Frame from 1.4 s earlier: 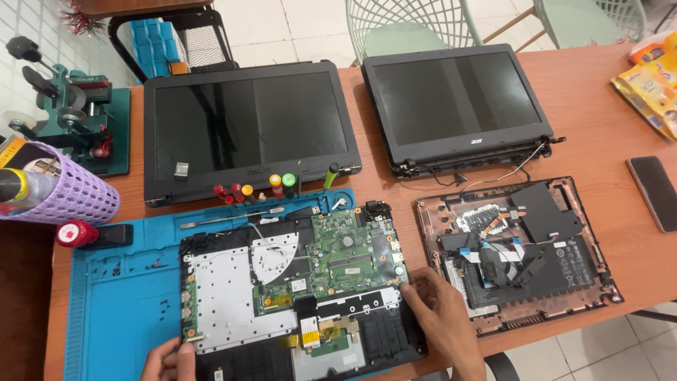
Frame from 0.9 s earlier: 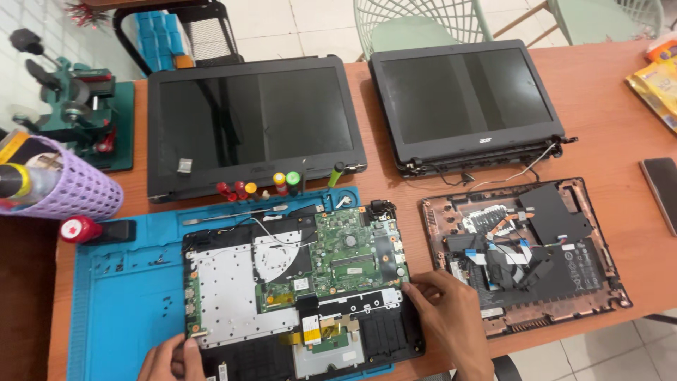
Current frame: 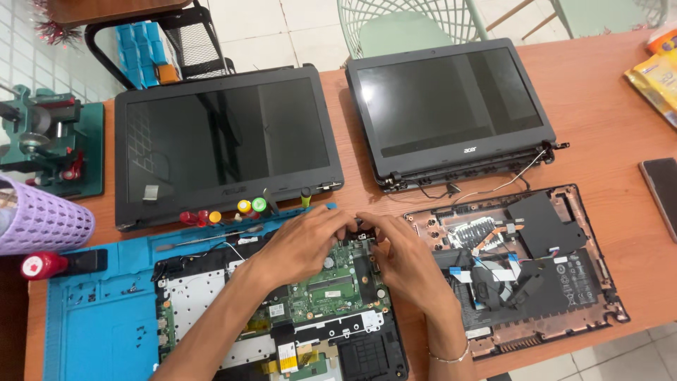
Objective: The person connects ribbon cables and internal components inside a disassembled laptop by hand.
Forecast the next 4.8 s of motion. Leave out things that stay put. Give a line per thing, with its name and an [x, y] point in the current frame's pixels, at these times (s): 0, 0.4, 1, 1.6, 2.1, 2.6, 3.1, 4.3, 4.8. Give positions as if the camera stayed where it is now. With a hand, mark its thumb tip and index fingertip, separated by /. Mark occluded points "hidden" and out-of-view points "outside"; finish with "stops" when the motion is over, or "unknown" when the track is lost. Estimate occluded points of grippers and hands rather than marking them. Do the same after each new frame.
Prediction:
small black cable connector: [357, 224] [355, 223] [354, 223] [353, 225] [350, 230] [347, 233] stops
right hand: [372, 250]/[361, 213] [368, 252]/[364, 211] [365, 252]/[366, 222] [363, 252]/[365, 222] [359, 251]/[363, 227] [356, 247]/[359, 238] [354, 254]/[352, 244] [353, 265]/[349, 248] [352, 268]/[345, 248]

